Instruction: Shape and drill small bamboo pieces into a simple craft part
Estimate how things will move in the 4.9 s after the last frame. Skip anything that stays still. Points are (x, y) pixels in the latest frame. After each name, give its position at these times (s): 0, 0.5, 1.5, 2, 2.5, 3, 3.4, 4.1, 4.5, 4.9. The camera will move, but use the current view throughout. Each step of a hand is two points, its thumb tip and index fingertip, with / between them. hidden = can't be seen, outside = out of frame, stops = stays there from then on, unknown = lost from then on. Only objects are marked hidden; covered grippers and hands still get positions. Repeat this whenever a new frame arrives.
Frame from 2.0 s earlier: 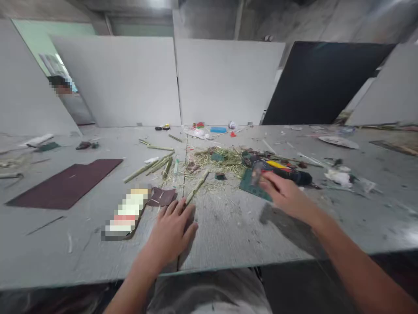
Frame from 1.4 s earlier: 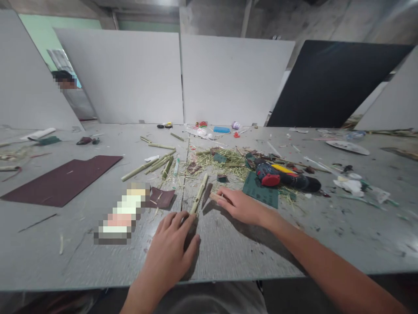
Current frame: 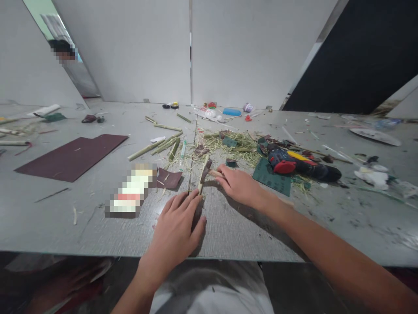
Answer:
wooden-handled hammer: (221, 176) (264, 147) (240, 143) (253, 122) (256, 113) (202, 137) (225, 156) (235, 157) (237, 156) (244, 127)
small wooden-handled chisel: hidden hidden hidden hidden (247, 129) (203, 156) (190, 163) (196, 169) (198, 168) (196, 159)
left hand: (202, 216)/(204, 197) (203, 217)/(200, 196) (201, 217)/(202, 196) (202, 220)/(205, 199) (184, 211)/(191, 198) (199, 158)/(199, 157) (203, 173)/(199, 177) (204, 175)/(200, 180) (207, 175)/(202, 180) (207, 169)/(201, 174)
right hand: (218, 178)/(219, 177) (257, 147)/(260, 145) (243, 153)/(242, 150) (251, 132)/(258, 130) (250, 127)/(257, 137) (210, 159)/(220, 163) (237, 168)/(242, 173) (254, 172)/(249, 167) (259, 170)/(255, 165) (252, 153)/(252, 156)

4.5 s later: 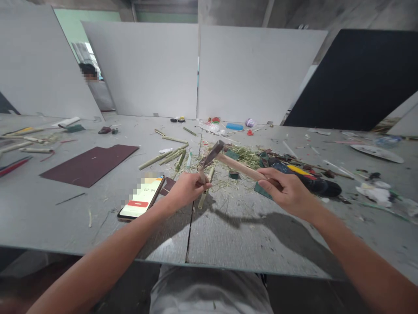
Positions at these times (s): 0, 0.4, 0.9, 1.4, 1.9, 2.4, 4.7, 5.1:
wooden-handled hammer: (239, 167) (245, 143) (228, 162) (251, 169) stops
drilled green bamboo tube: (206, 189) (206, 188) (207, 188) (206, 187) (212, 171) (216, 155) (200, 205) (200, 205)
smartphone in beige case: (141, 198) (141, 198) (141, 198) (141, 198) (141, 198) (141, 198) (141, 198) (151, 199)
small wooden-handled chisel: (203, 178) (201, 169) (202, 169) (215, 183) (233, 165) (227, 167) (215, 177) (218, 174)
left hand: (211, 184)/(206, 189) (211, 179)/(206, 183) (204, 175)/(200, 178) (213, 182)/(211, 175) (201, 179)/(198, 175) (219, 172)/(214, 176) unknown
right hand: (259, 181)/(255, 176) (252, 166)/(252, 169) (229, 171)/(229, 170) (221, 184)/(222, 185) (235, 171)/(236, 174) (226, 174)/(227, 181) (225, 173)/(219, 165) (221, 192)/(215, 179)

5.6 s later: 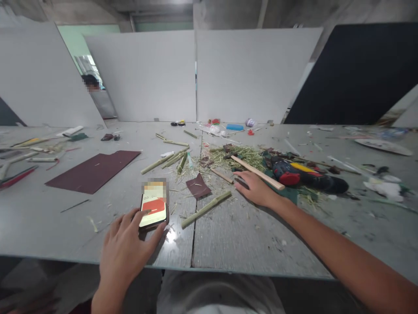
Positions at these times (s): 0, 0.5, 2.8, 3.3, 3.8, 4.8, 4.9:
drilled green bamboo tube: (206, 208) (206, 208) (206, 208) (206, 208) (206, 208) (206, 170) (213, 172)
smartphone in beige case: (154, 206) (155, 201) (136, 176) (135, 183) (145, 204) stops
small wooden-handled chisel: (221, 176) (221, 176) (221, 176) (221, 176) (232, 175) (261, 173) (255, 164)
left hand: (159, 223)/(147, 212) (161, 214)/(145, 198) (136, 245)/(139, 248) unknown
right hand: (236, 185)/(233, 175) (234, 185)/(231, 176) (162, 188)/(160, 172) (137, 190)/(133, 176) (205, 182)/(204, 164) (254, 175)/(254, 170) (259, 168)/(259, 166)

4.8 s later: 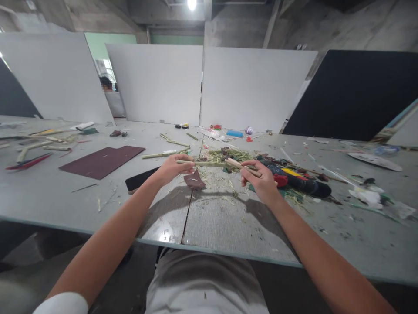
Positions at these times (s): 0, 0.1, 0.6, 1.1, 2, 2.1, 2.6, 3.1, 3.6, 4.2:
drilled green bamboo tube: (201, 163) (207, 166) (207, 170) (206, 172) (209, 177) (209, 176) (209, 176) (209, 173) stops
small wooden-handled chisel: (251, 172) (246, 164) (227, 160) (216, 166) (224, 161) (225, 161) (223, 157) (218, 156) (223, 160) (230, 157)
left hand: (196, 163)/(194, 162) (198, 159)/(196, 156) (213, 151)/(215, 152) (208, 148)/(207, 148) (221, 143)/(217, 152) (221, 144)/(217, 152) (220, 145)/(217, 152) (217, 144)/(216, 151) (216, 146)/(217, 150) (220, 147)/(220, 153)
right hand: (241, 169)/(242, 165) (245, 162)/(246, 162) (229, 141)/(225, 151) (236, 133)/(225, 155) (237, 137)/(231, 152) (236, 138)/(231, 153) (236, 137)/(228, 149) (230, 135)/(222, 143) (236, 136)/(223, 141) (248, 138)/(224, 135)

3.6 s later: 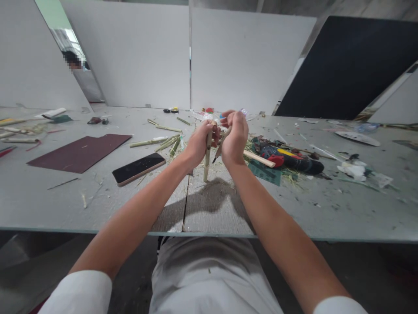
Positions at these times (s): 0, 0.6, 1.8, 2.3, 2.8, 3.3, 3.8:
drilled green bamboo tube: (208, 155) (210, 155) (211, 158) (209, 158) (207, 158) (205, 159) (197, 153)
small wooden-handled chisel: (221, 142) (230, 138) (217, 139) (214, 142) (211, 154) (209, 165) (218, 171)
right hand: (238, 112)/(221, 120) (253, 113)/(224, 112) (232, 113)/(218, 124) (226, 109)/(218, 126) (202, 104)/(202, 121) (205, 163)/(214, 167) (216, 169)/(218, 174)

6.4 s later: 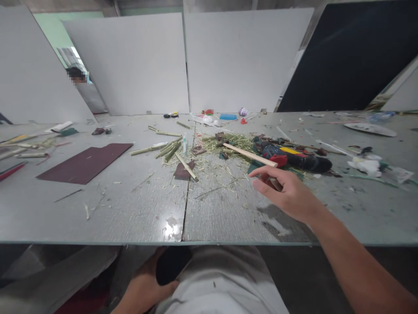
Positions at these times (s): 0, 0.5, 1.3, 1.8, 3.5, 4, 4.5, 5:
wooden-handled hammer: (247, 154) (247, 154) (247, 154) (247, 154) (242, 151) (239, 148) (236, 140) (235, 147)
drilled green bamboo tube: (186, 166) (186, 166) (186, 166) (186, 166) hidden (209, 177) (212, 185) (220, 188)
smartphone in beige case: (173, 264) (69, 212) (119, 216) hidden (129, 196) stops
small wooden-handled chisel: (274, 183) (267, 182) (258, 184) (259, 184) hidden hidden hidden hidden
left hand: (175, 280)/(178, 249) (75, 197)/(105, 182) (129, 205)/(141, 205) unknown
right hand: (253, 182)/(251, 180) (246, 182)/(243, 181) (238, 184)/(237, 182) (242, 184)/(240, 183) (247, 157)/(248, 155) (239, 151)/(238, 149) (238, 145)/(236, 139) (235, 153)/(232, 148)

